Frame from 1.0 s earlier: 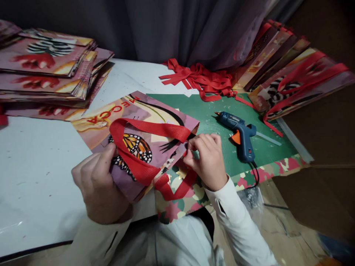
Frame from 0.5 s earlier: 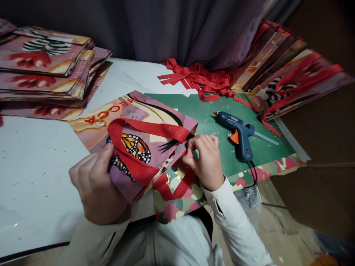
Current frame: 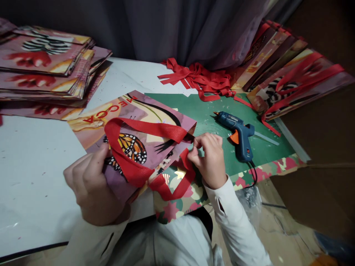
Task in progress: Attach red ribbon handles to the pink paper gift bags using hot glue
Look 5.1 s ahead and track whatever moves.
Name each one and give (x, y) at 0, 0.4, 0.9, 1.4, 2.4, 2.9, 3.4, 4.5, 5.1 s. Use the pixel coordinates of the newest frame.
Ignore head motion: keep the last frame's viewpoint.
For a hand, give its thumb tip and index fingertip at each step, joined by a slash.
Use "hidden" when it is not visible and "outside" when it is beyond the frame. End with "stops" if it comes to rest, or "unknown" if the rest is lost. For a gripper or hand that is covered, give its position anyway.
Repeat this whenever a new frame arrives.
pink gift bag with red ribbon handles: (134, 140) (135, 140) (134, 141) (135, 141) (138, 144) (141, 152) (145, 165) (148, 215) (138, 221)
left hand: (140, 168)/(104, 145) (140, 168)/(101, 146) (143, 168)/(103, 146) (149, 172)/(104, 144) (131, 167)/(91, 150) unknown
right hand: (195, 148)/(194, 151) (205, 150)/(203, 155) (216, 138)/(214, 150) (189, 152)/(185, 150) (201, 153)/(196, 152) (217, 136)/(215, 137) unknown

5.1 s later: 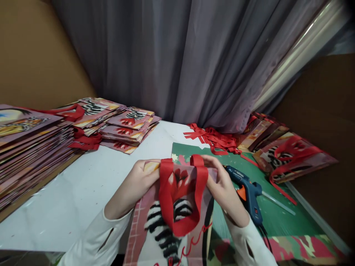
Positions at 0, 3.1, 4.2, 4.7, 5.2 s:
pink gift bag with red ribbon handles: (175, 214) (179, 213) (188, 183) (152, 162) outside
right hand: (203, 171)/(201, 161) (204, 191)/(201, 190) (197, 189)/(203, 195) (145, 182)/(157, 176) outside

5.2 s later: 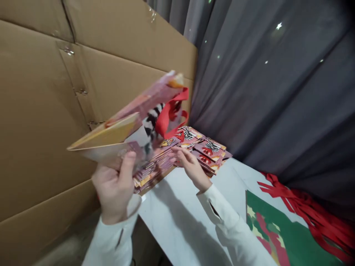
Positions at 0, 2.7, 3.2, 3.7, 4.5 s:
pink gift bag with red ribbon handles: (136, 124) (151, 141) stops
pink printed paper gift bag: (211, 149) (270, 252) (274, 165) (255, 160) (274, 158)
pink printed paper gift bag: hidden (224, 148) (224, 148) (229, 159) (242, 188)
left hand: (137, 158)/(134, 147) (266, 222)/(255, 230) (236, 152)/(245, 161) unknown

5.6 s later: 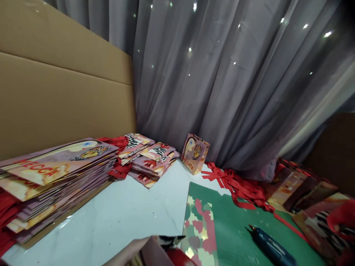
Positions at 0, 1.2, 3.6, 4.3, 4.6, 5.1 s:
pink printed paper gift bag: hidden (201, 163) (193, 156) stops
pink printed paper gift bag: (158, 153) (158, 153) hidden (196, 208) (186, 169) (189, 170)

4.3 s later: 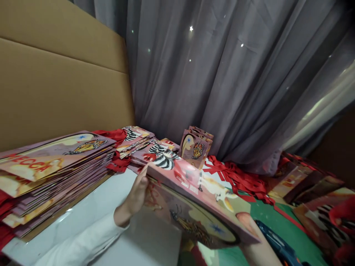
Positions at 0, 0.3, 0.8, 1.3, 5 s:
pink printed paper gift bag: (197, 203) (187, 163) (190, 164) (188, 152) (185, 141)
pink printed paper gift bag: (154, 151) (153, 151) (153, 151) (144, 156) (191, 173)
left hand: (142, 177)/(156, 166) (142, 157)/(160, 154) (146, 170)/(155, 156) (136, 170)/(141, 166) unknown

